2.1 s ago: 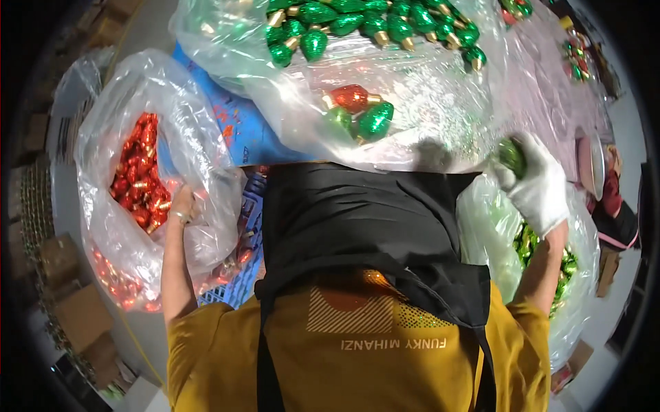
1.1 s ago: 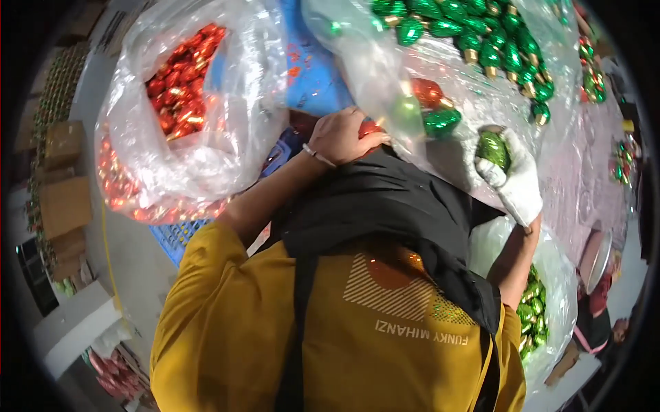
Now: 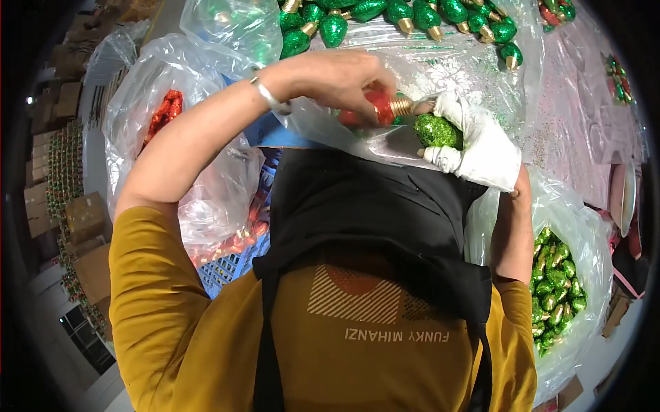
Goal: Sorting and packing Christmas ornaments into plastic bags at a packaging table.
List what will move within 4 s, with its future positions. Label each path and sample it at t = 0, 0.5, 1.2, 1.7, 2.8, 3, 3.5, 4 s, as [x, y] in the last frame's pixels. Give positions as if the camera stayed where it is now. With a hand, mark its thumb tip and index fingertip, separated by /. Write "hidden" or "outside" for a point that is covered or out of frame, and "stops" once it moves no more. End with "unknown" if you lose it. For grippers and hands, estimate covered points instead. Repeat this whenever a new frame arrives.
clear plastic tub of ornaments: [369, 113] [369, 113] [369, 113] [364, 111] [366, 102] [357, 102] [350, 113] [340, 117]
lime green glitter bulb ornament: [437, 132] [424, 80] [357, 71] [362, 85] [381, 102] stops
red glitter bulb ornament: [382, 107] [372, 127] [355, 135] [361, 132] [370, 125] [347, 125] stops
dark green glitter bulb ornament: hidden hidden hidden hidden hidden outside [338, 83] [325, 99]
left hand: [373, 122]/[376, 103] [370, 153]/[363, 132] [344, 133]/[340, 132] [344, 135]/[359, 126] [354, 140]/[361, 128] [338, 146]/[344, 126] [300, 130]/[304, 115] [297, 125]/[309, 109]
right hand: [427, 153]/[424, 113] [442, 50]/[411, 44] [344, 66]/[347, 43] [378, 107]/[372, 80] [369, 9]/outside [385, 1]/outside [369, 80]/[334, 66] [344, 94]/[330, 86]

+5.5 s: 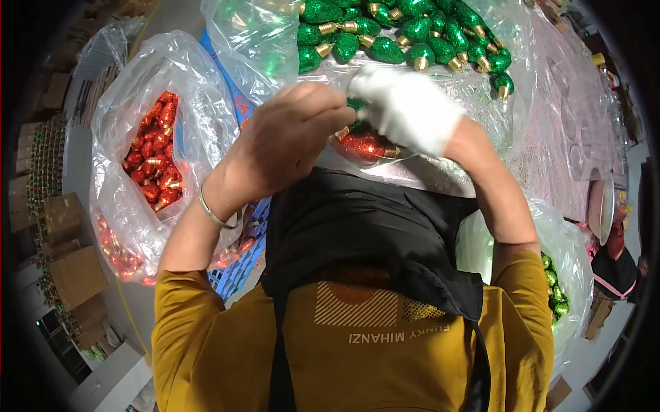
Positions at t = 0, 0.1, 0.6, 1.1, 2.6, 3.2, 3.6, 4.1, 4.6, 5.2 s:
clear plastic tub of ornaments: [367, 136] [368, 132] [361, 127] [361, 106] [361, 106] [361, 106] [361, 106] [361, 106] [361, 106] [352, 101]
lime green glitter bulb ornament: [391, 124] [391, 124] [379, 119] [385, 99] [385, 99] [385, 99] [385, 99] hidden hidden hidden
red glitter bulb ornament: [365, 146] [365, 146] [358, 137] [356, 122] [356, 122] [356, 122] [356, 122] [356, 122] [356, 122] hidden
dark green glitter bulb ornament: [357, 111] [351, 115] [335, 110] [338, 98] [338, 98] [338, 98] [338, 98] [338, 98] [338, 98] hidden
red glitter bulb ornament: hidden hidden hidden hidden [273, 67] [392, 79] [369, 69] [351, 75] [346, 68] [345, 63]
lime green glitter bulb ornament: hidden hidden hidden hidden [411, 147] [402, 148] [444, 62] [371, 95] [367, 78] [348, 109]
left hand: [328, 130]/[345, 113] [337, 132]/[358, 108] [354, 139]/[365, 93] [276, 68]/[264, 47] [246, 100]/[239, 44] [379, 80]/[387, 54] [365, 81]/[368, 57] [353, 87]/[358, 66] [339, 76]/[360, 56] [340, 76]/[358, 56]
right hand: [370, 106]/[365, 94] [399, 104]/[391, 89] [518, 225]/[534, 208] [510, 248]/[520, 236] [399, 163]/[403, 132] [399, 169]/[398, 146] [447, 48]/[431, 24] [367, 93]/[360, 64] [364, 77]/[376, 48] [338, 103]/[340, 89]

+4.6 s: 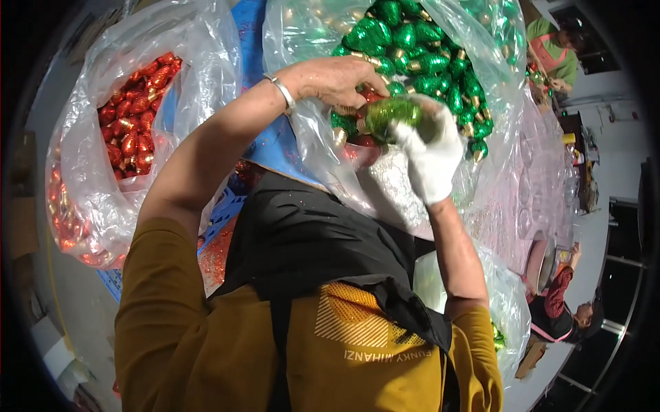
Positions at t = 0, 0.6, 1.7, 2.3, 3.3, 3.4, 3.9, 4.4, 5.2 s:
clear plastic tub of ornaments: [361, 136] [361, 131] [381, 138] [381, 143] [377, 124] [355, 125] [367, 139] [545, 216] [534, 126]
red glitter bulb ornament: [370, 101] [371, 97] [381, 113] [378, 118] [380, 94] [355, 90] [368, 103] [537, 188] [536, 123]
lime green glitter bulb ornament: [394, 118] [364, 138] [372, 145] [372, 145] [368, 128] [348, 127] [353, 139] [529, 202] hidden
dark green glitter bulb ornament: hidden hidden [411, 100] [401, 109] [397, 115] [373, 112] [384, 127] [540, 210] [536, 135]
left hand: [363, 105]/[385, 95] [365, 106]/[384, 95] [351, 146]/[366, 125] [349, 148]/[371, 130] [379, 105]/[380, 83] [366, 101]/[370, 78] [372, 113]/[377, 92] [390, 98]/[404, 78] [197, 31]/[200, 39]
right hand: [398, 117]/[414, 98] [362, 130]/[367, 118] [427, 112]/[436, 86] [403, 126]/[417, 91] [401, 124]/[407, 111] [386, 124]/[390, 112] [385, 172]/[392, 153] [533, 233]/[539, 227] [543, 178]/[543, 177]

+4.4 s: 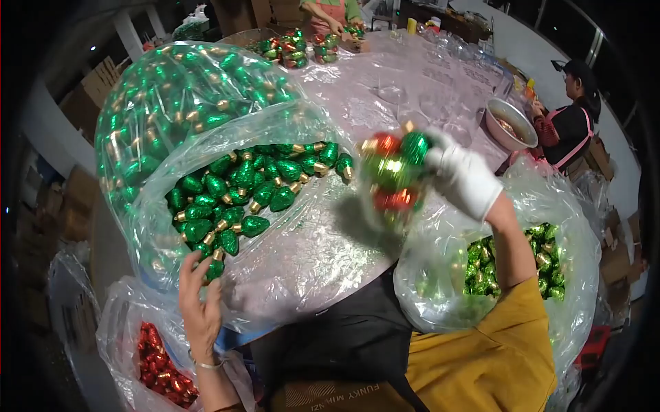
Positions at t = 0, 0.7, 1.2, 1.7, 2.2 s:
clear plastic tub of ornaments: [393, 175] [354, 87] stops
red glitter bulb ornament: [387, 143] [370, 68] hidden hidden hidden
dark green glitter bulb ornament: [415, 147] [381, 75] hidden hidden hidden
empty clear plastic tub: hidden hidden [383, 159] [307, 267] [315, 265]
left hand: [213, 282]/[208, 261] [137, 324]/[142, 323] [175, 394]/[174, 394] [183, 377]/[177, 375] [145, 350]/[132, 342]
right hand: [423, 180]/[423, 167] [424, 88]/[425, 87] [414, 134]/[401, 132] [311, 272]/[312, 265] [268, 225]/[256, 213]

